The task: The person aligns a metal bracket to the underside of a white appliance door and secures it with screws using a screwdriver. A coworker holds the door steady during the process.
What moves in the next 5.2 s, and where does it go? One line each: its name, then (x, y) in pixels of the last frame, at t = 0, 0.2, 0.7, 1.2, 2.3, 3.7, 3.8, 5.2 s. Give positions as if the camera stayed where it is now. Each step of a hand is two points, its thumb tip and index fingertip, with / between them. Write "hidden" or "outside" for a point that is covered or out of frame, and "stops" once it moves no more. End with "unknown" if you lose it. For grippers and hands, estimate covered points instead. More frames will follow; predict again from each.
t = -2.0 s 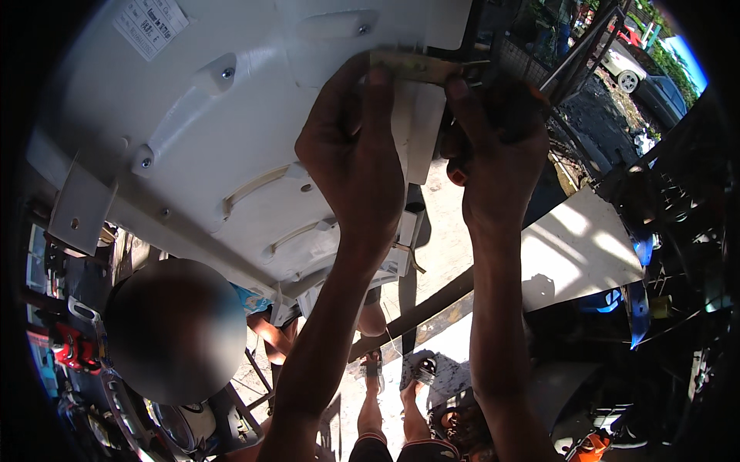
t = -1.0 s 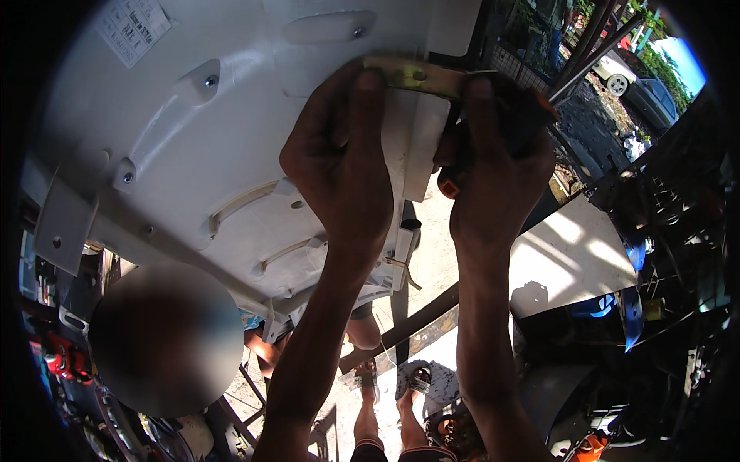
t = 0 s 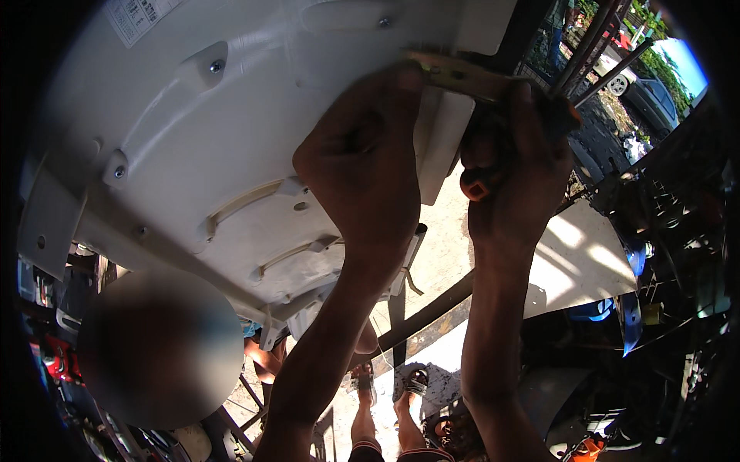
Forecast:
brass-coloured metal bracket: (459, 76) (459, 69) (457, 67) (469, 77) (462, 64) (449, 53) (461, 52) (465, 70)
long screwdriver with black and orange handle: (550, 106) (553, 102) (550, 100) (557, 115) (443, 277) (413, 266) (440, 269) (426, 230)
left hand: (405, 85)/(395, 74) (401, 75)/(393, 67) (398, 73)/(404, 72) (424, 96)/(428, 94) (415, 104)/(422, 105) (407, 111)/(419, 124) (410, 109)/(418, 128) (401, 104)/(408, 136)
right hand: (526, 88)/(503, 88) (520, 84)/(502, 90) (516, 80)/(504, 94) (524, 92)/(507, 101) (431, 326)/(433, 298) (428, 266)/(382, 288) (459, 256)/(399, 281) (461, 223)/(388, 264)

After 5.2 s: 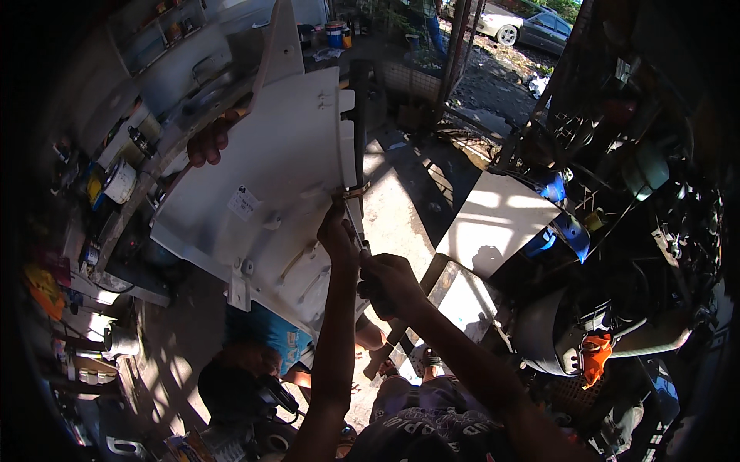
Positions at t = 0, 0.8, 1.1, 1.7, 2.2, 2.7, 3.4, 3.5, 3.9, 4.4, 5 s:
left hand: (333, 199)/(343, 213) (340, 208)/(352, 213) (334, 207)/(346, 209) (337, 206)/(350, 210) (338, 204)/(349, 206) (337, 201)/(349, 203) (345, 205)/(356, 208) stops
right hand: (370, 244)/(356, 266) (353, 294)/(366, 267) (358, 293)/(362, 271) (360, 295)/(361, 274) (362, 282)/(362, 272) (363, 279)/(367, 273) (366, 287)/(371, 274) (375, 279)/(367, 275) (374, 282)/(379, 275) (368, 283)/(380, 282) (367, 277)/(376, 283)

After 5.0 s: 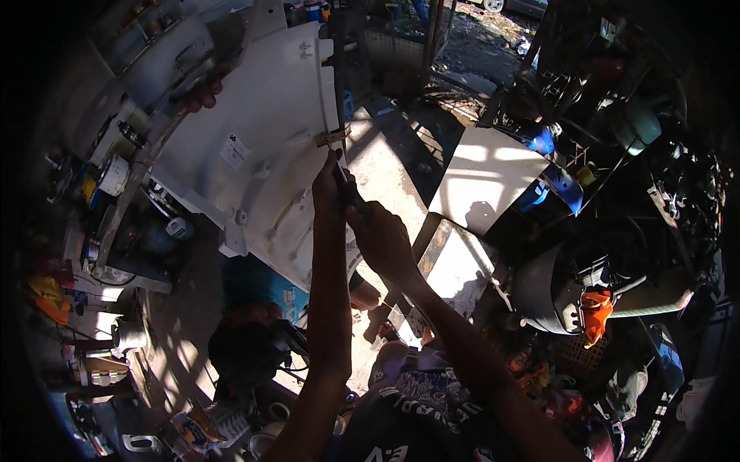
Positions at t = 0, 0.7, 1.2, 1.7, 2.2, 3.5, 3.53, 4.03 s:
long screwdriver with black and orange handle: (350, 192) (365, 196) (388, 236) (396, 270) (396, 267) (341, 237) (343, 235) (341, 210)
left hand: (334, 151)/(345, 153) (366, 241)/(373, 243) (338, 226)/(344, 221) (333, 212)/(341, 209) (331, 207)/(340, 207) (313, 169)/(322, 162) (314, 169)/(323, 163) (321, 170)/(333, 167)
right hand: (351, 212)/(361, 220) (376, 204)/(357, 221) (394, 266)/(388, 254) (412, 305)/(404, 270) (417, 297)/(403, 269) (348, 254)/(343, 249) (349, 254)/(343, 248) (352, 227)/(333, 225)

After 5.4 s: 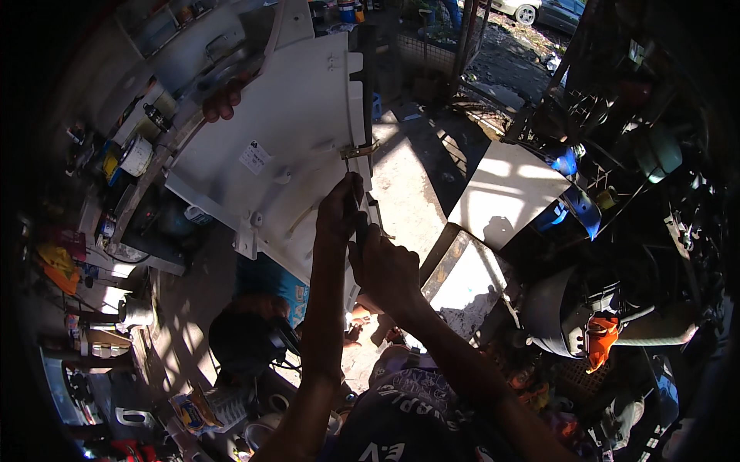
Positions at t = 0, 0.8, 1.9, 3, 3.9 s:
long screwdriver with black and orange handle: (360, 219) (363, 207) (368, 210) (370, 203) (369, 204)
right hand: (352, 247)/(368, 235) (355, 237)/(368, 234) (362, 235)/(382, 232) (359, 224)/(374, 228) (360, 232)/(384, 236)

